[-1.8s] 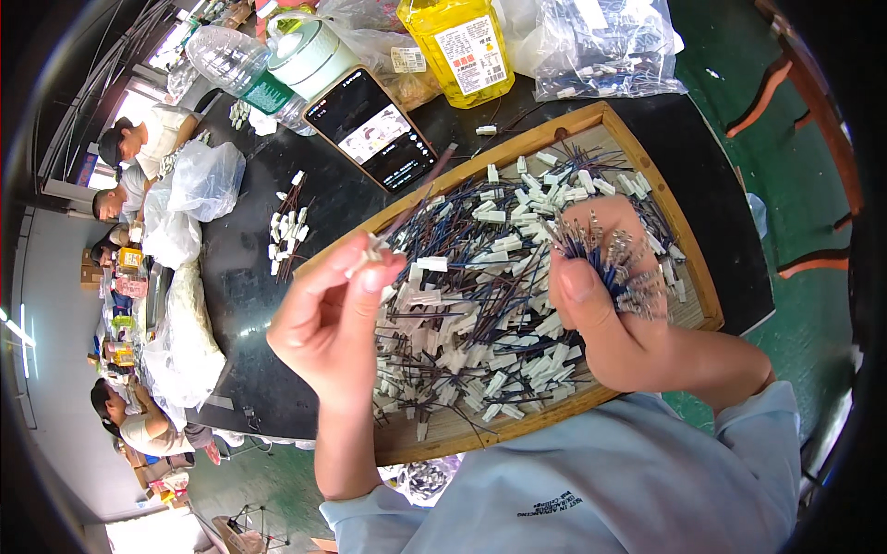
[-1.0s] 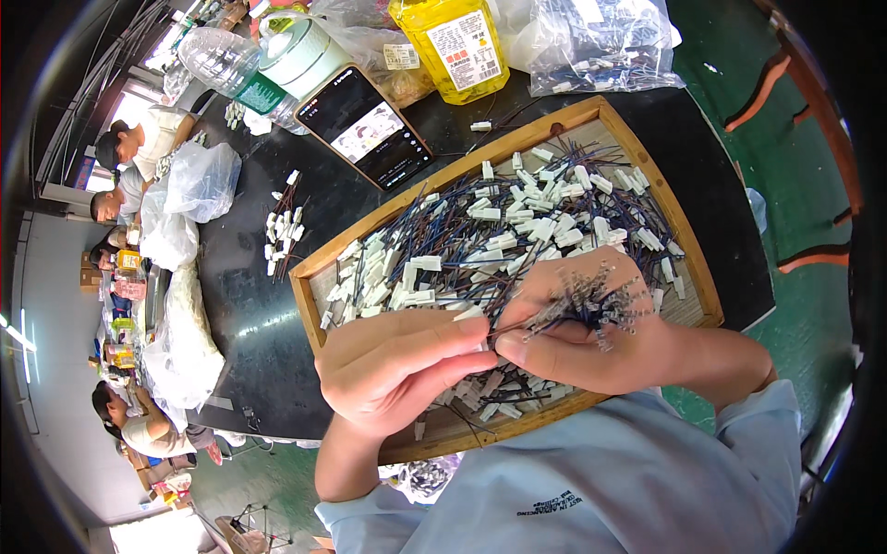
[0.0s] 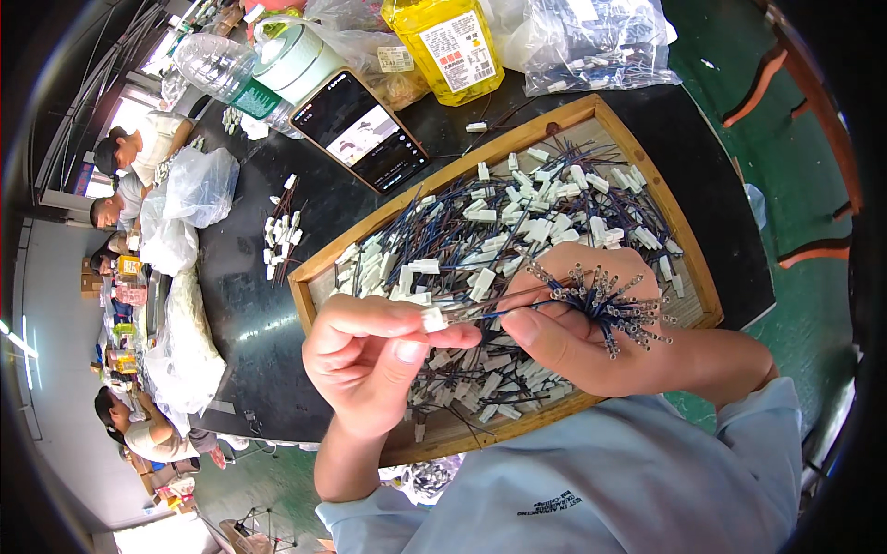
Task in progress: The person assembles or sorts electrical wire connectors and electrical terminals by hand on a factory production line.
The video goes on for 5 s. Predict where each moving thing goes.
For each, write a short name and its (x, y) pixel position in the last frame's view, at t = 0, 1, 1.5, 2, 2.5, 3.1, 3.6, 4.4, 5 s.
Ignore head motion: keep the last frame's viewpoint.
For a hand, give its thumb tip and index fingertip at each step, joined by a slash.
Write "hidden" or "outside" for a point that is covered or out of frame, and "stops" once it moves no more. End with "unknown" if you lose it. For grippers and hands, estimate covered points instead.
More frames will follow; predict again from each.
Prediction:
bundle of blue wires with metal terminals: (604, 305) (583, 297) (603, 249) (609, 242) (601, 255) (599, 257) (599, 263) (600, 265) (592, 268)
white connector with brown wire: (437, 320) (473, 337) (439, 311) hidden hidden hidden hidden hidden hidden
bunch of white connectors with brown wires: (276, 245) (276, 245) (276, 245) (276, 245) (276, 245) (238, 268) (232, 260) (249, 253) (264, 247)
left hand: (412, 340)/(404, 324) (450, 356)/(446, 334) (427, 323)/(399, 303) (270, 266)/(257, 247) (258, 273)/(256, 253) (241, 268)/(243, 269) (253, 252)/(264, 269) (263, 254)/(259, 246) (278, 239)/(268, 240)
right hand: (520, 328)/(519, 305) (509, 346)/(513, 336) (519, 274)/(526, 272) (551, 251)/(575, 284) (539, 267)/(560, 296) (538, 275)/(558, 303) (534, 276)/(555, 304) (533, 278)/(558, 310) (522, 291)/(549, 315)

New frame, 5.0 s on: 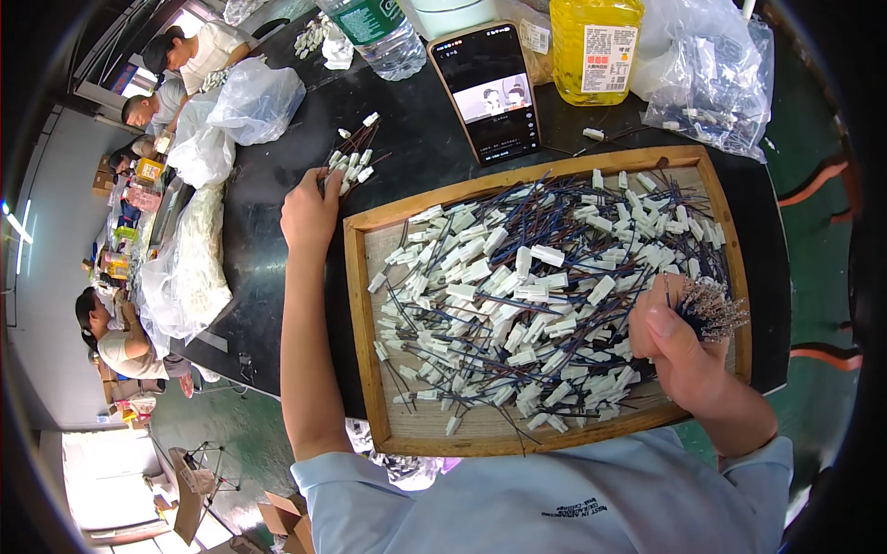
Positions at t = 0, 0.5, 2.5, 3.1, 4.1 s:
bunch of white connectors with brown wires: (323, 180) (299, 187) (285, 215) (286, 201) (303, 153)
left hand: (337, 176)/(322, 174) (312, 185)/(307, 200) (274, 189)/(284, 200) (283, 181)/(299, 190) (313, 150)/(313, 144)
right hand: (642, 311)/(654, 340) (640, 316)/(649, 339) (635, 321)/(643, 340) (639, 314)/(647, 338) (635, 320)/(633, 340)

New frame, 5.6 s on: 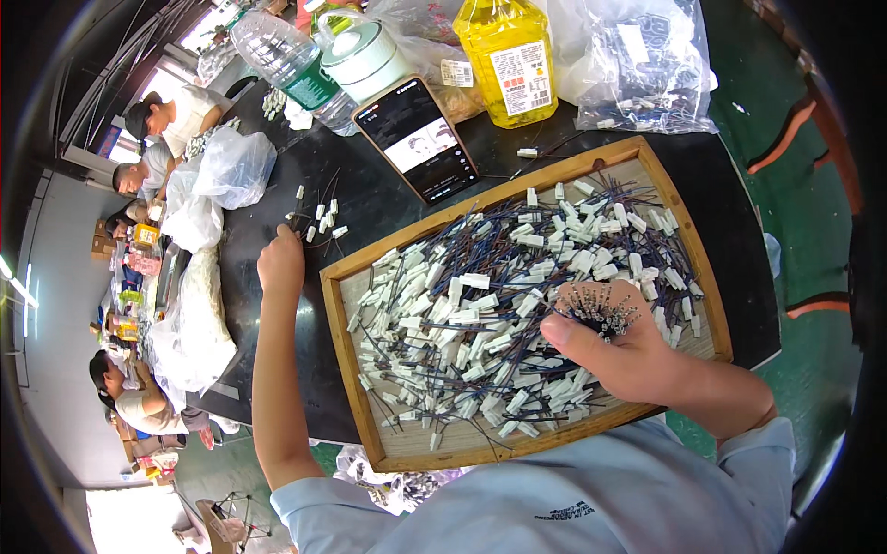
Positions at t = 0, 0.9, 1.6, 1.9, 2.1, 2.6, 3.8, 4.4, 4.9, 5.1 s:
bundle of blue wires with metal terminals: (600, 310) (598, 309) (634, 337) (639, 346) (644, 348) (632, 318) (624, 337) (606, 370) (626, 324) (624, 284)
bunch of white connectors with brown wires: (288, 229) (297, 262) (449, 302) (485, 364) (491, 375) (472, 369) (435, 322) (465, 364) (405, 326) (360, 305)
left hand: (297, 234)/(285, 242) (286, 236)/(300, 233) (432, 307)/(471, 255) (506, 367)/(514, 300) (517, 374)/(523, 304) (480, 356)/(494, 294) (463, 334)/(460, 332) (511, 380)/(481, 362) (439, 323)/(456, 335) (340, 244)/(362, 287)
right hand: (549, 329)/(554, 344) (549, 329)/(555, 347) (564, 353)/(566, 327) (557, 366)/(560, 337) (554, 371)/(558, 351) (554, 347)/(554, 333) (544, 364)/(553, 347) (533, 385)/(537, 372) (546, 344)/(556, 335) (557, 316)/(562, 299)

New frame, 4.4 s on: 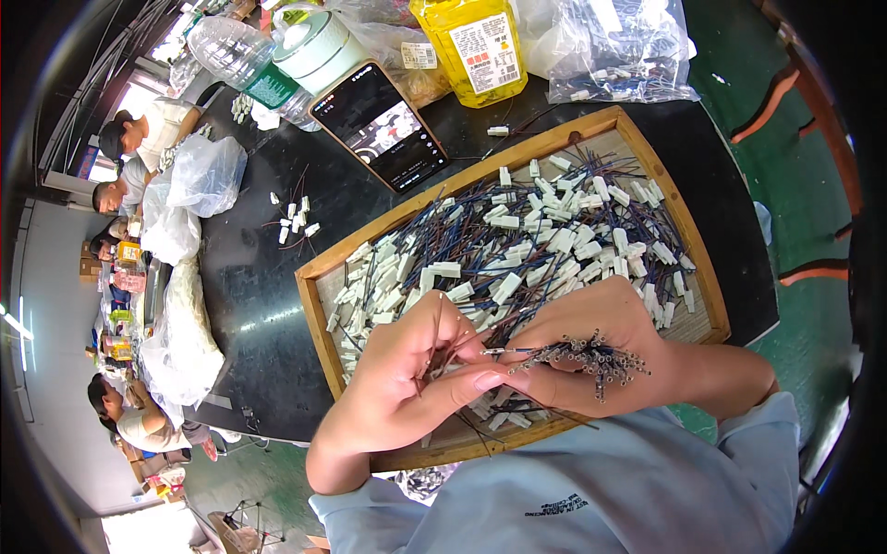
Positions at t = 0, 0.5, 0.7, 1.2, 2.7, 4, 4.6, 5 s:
bundle of blue wires with metal terminals: (593, 357) (612, 306) (607, 262) (581, 379) (606, 320) (613, 353) (591, 329) (637, 268)
bunch of white connectors with brown wires: (441, 360) (372, 325) (327, 306) (338, 306) (355, 289) (448, 362) (411, 339) (333, 265)
left hand: (492, 373)/(458, 356) (407, 319)/(428, 330) (302, 244)/(327, 287) (305, 249)/(318, 291) (296, 241)/(340, 263) (490, 358)/(462, 321) (443, 338)/(430, 316) (332, 240)/(378, 274)
right hand: (514, 378)/(518, 364) (526, 333)/(536, 322) (536, 302)/(540, 283) (507, 397)/(518, 356) (541, 324)/(543, 314) (539, 367)/(540, 347) (525, 343)/(546, 335) (541, 306)/(543, 298)

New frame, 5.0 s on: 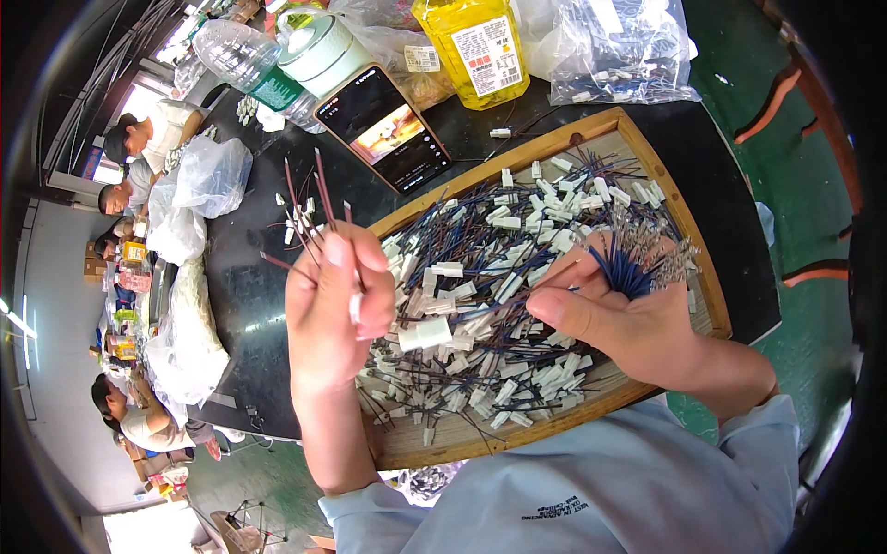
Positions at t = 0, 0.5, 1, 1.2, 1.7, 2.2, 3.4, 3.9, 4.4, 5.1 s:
bundle of blue wires with metal terminals: (635, 266) (614, 259) (609, 299) (612, 306) (618, 339) (585, 366) (634, 327) (616, 346) (619, 346) (577, 365)
bunch of white connectors with brown wires: (337, 263) (349, 266) (395, 287) (414, 306) (440, 316) (448, 333) (421, 307) (444, 331) (464, 352) (497, 353)
left hand: (337, 240)/(382, 272) (323, 218)/(349, 257) (401, 285)/(425, 294) (427, 312)/(438, 298) (457, 332)/(463, 325) (467, 338)/(463, 331) (396, 316)/(438, 303) (458, 340)/(486, 288) (494, 357)/(496, 298) (517, 362)/(521, 292)
right hand: (540, 303)/(542, 295) (554, 277)/(553, 262) (533, 337)/(546, 323) (535, 343)/(546, 326) (530, 359)/(530, 332) (532, 372)/(528, 344) (543, 347)/(552, 321) (531, 344)/(537, 328) (543, 349)/(546, 332) (538, 381)/(534, 348)

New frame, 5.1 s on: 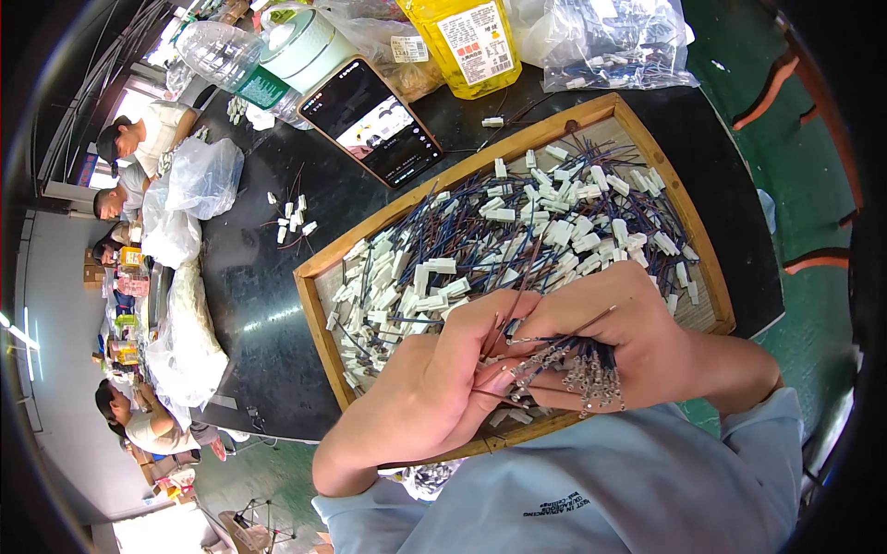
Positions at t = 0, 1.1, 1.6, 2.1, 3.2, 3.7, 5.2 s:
bundle of blue wires with metal terminals: (575, 366) (654, 295) (615, 299) (612, 325) (619, 251) (636, 267) (580, 333)
bunch of white connectors with brown wires: (492, 353) (387, 282) (389, 273) (433, 324) (342, 289) (356, 284) (437, 312)
left hand: (514, 361)/(515, 290) (400, 290)/(435, 285) (370, 271)/(411, 201) (450, 342)/(464, 307) (321, 233)/(350, 256) (313, 258)/(347, 261) (449, 307)/(425, 288)
right hand: (535, 382)/(530, 349) (545, 315)/(542, 283) (559, 280)/(560, 244) (537, 347)/(537, 318) (545, 258)/(549, 249) (575, 254)/(566, 265) (517, 340)/(518, 325)

